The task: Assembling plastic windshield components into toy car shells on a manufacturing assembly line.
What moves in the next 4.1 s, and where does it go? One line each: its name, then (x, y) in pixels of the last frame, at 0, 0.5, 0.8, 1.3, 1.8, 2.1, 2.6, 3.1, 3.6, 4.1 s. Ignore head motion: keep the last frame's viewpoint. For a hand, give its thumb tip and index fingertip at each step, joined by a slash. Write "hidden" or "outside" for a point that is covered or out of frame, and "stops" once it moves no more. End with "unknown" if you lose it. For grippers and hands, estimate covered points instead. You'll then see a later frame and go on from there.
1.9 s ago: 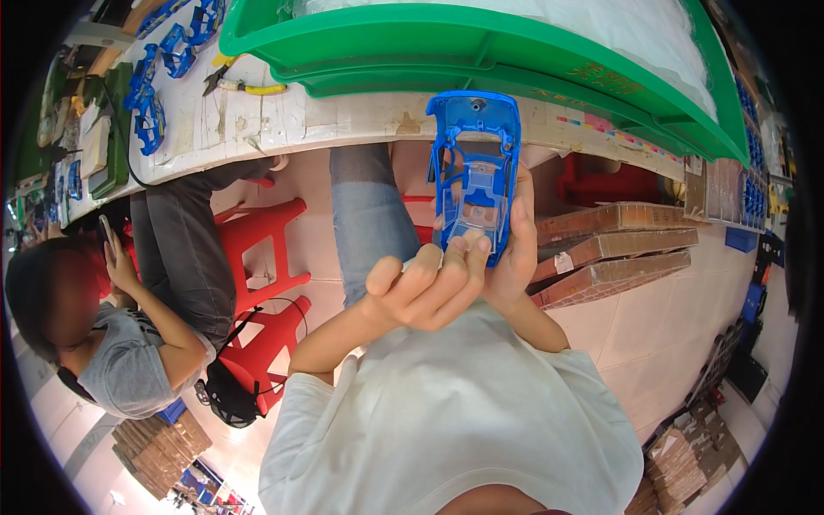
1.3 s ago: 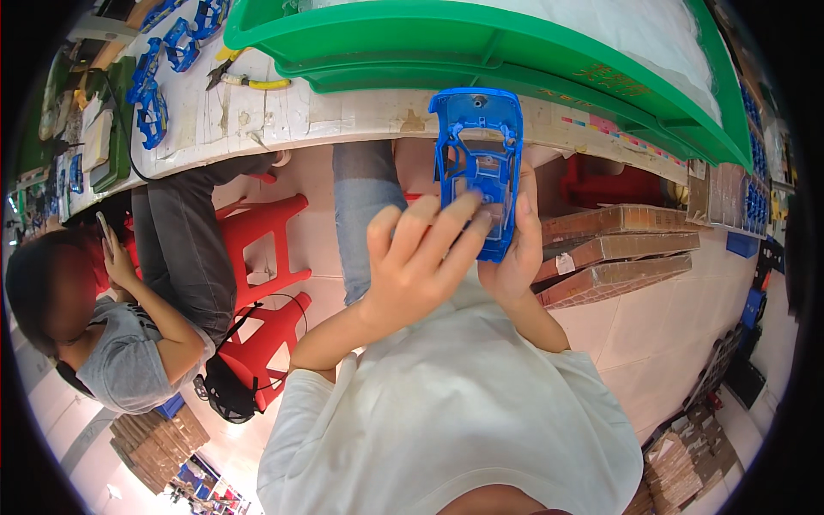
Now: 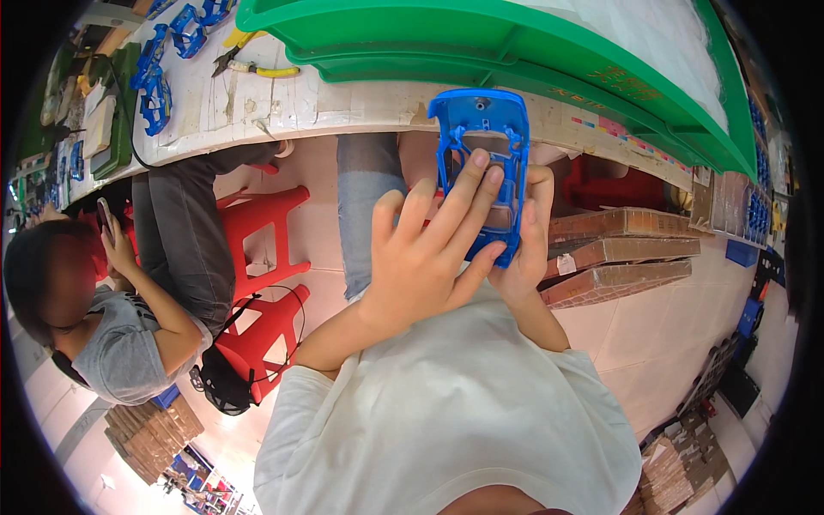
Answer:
blue toy car shell: (482, 173) (446, 184) (426, 178) (432, 185) (437, 183) (416, 173) (421, 170) (422, 166) (223, 108) (177, 94)
clear plastic windshield: (487, 180) (456, 187) (435, 181) (440, 186) (444, 185) (434, 171) (438, 173) (435, 164) hidden hidden
left hand: (492, 239)/(482, 173) (438, 178)/(402, 128) (418, 157)/(417, 148) (424, 170)/(425, 151) (428, 172)/(427, 150) (416, 152)/(405, 130) (421, 157)/(408, 137) (417, 145)/(412, 134) (247, 94)/(213, 91) (272, 78)/(259, 16)
right hand: (538, 200)/(509, 170) (519, 194)/(478, 145) (446, 214)/(451, 162) (451, 179)/(464, 182) (458, 173)/(474, 175) (449, 196)/(452, 182) (456, 189)/(465, 191) (452, 177)/(460, 184) (364, 279)/(354, 215) (402, 249)/(397, 208)

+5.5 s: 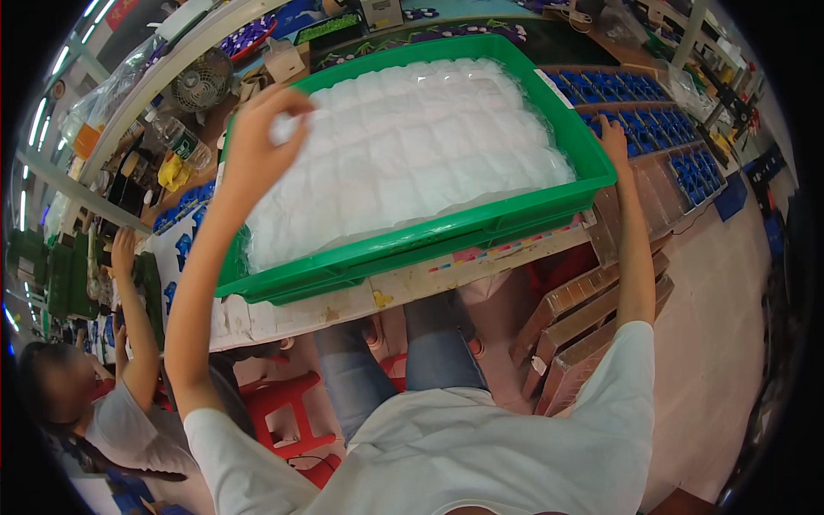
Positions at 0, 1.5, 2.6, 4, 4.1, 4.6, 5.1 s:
blue toy car shell: (600, 126) hidden (647, 291) (388, 376) (381, 372) (389, 341) (432, 305)
clear plastic windshield: hidden hidden (342, 329) (238, 363) (270, 337) (282, 352) (330, 350)
left hand: (303, 117)/(305, 108) (566, 158)/(549, 157) (320, 350)/(310, 291) (245, 375)/(247, 368) (274, 350)/(276, 352) (284, 364)/(282, 361) (318, 377)/(318, 371)

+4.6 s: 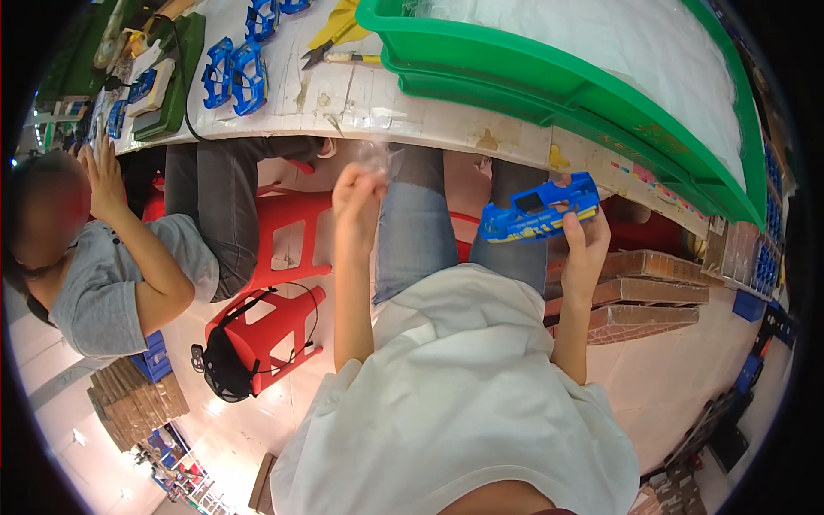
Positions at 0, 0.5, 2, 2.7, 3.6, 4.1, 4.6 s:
blue toy car shell: (539, 210) (595, 198) (555, 204) hidden (550, 205) stops
clear plastic windshield: (375, 161) (475, 187) (553, 217) (549, 222) (549, 221) (548, 213) (553, 212)
left hand: (372, 179)/(368, 173) (443, 218)/(438, 207) (522, 260)/(550, 251) (521, 264)/(543, 251) (523, 261)/(547, 253) (534, 251)/(551, 236) (547, 264)/(552, 217)
right hand: (565, 210)/(573, 180) (609, 226)/(627, 205) (578, 256)/(565, 214) unknown

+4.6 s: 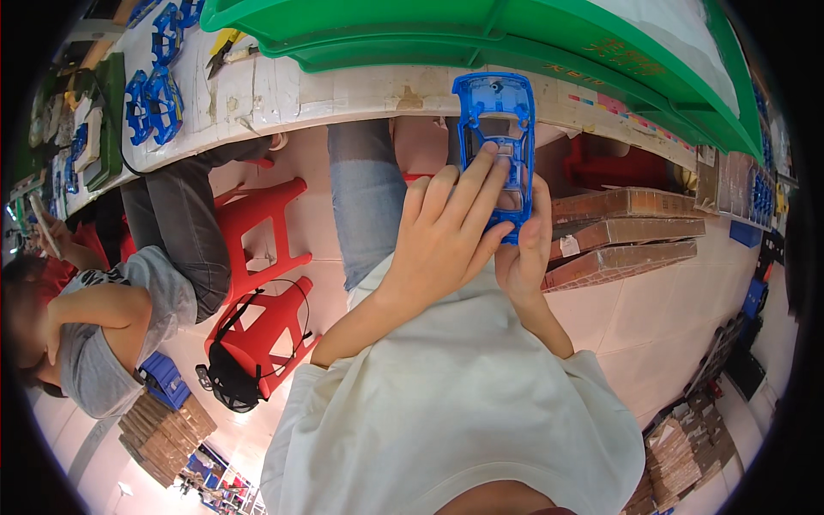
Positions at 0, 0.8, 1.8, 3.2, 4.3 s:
blue toy car shell: (496, 154) (496, 146) (430, 159) (455, 159) (461, 171)
clear plastic windshield: (501, 165) (498, 159) (445, 163) (462, 164) (462, 176)
left hand: (504, 227)/(501, 172) (504, 222)/(505, 163) (454, 194)/(373, 130) (447, 162)/(426, 133) (448, 162)/(442, 143)
right hand: (542, 223)/(517, 164) (541, 215)/(516, 153) (493, 203)/(469, 145) (477, 180)/(476, 151) (474, 164)/(477, 164)

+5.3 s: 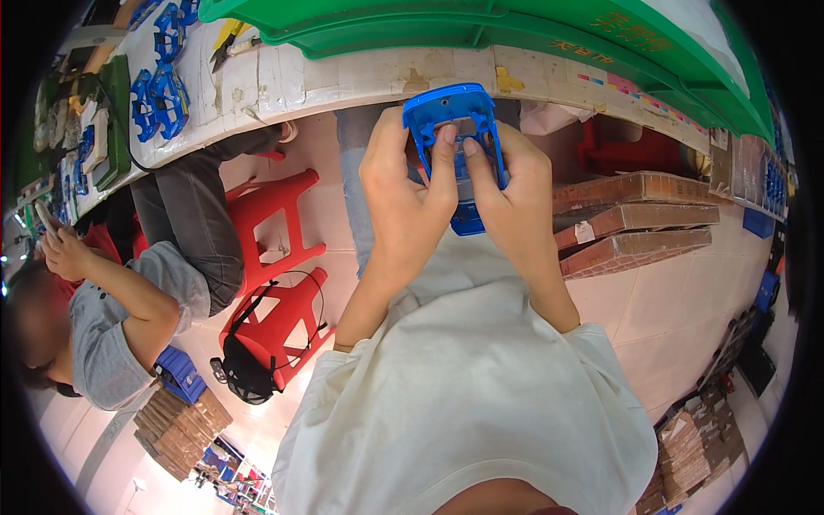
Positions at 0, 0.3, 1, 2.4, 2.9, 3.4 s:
blue toy car shell: (457, 154) (430, 140) (425, 155) (162, 49) (137, 36) hidden
clear plastic windshield: (460, 157) (440, 142) (427, 153) hidden hidden hidden
left hand: (451, 130)/(440, 122) (414, 115)/(403, 113) (399, 139)/(390, 131) (158, 41)/(153, 48) unknown
right hand: (472, 147)/(475, 145) (461, 173)/(458, 164) (441, 166)/(451, 166) (774, 176)/(767, 181) (739, 97)/(741, 106) (752, 90)/(754, 99)

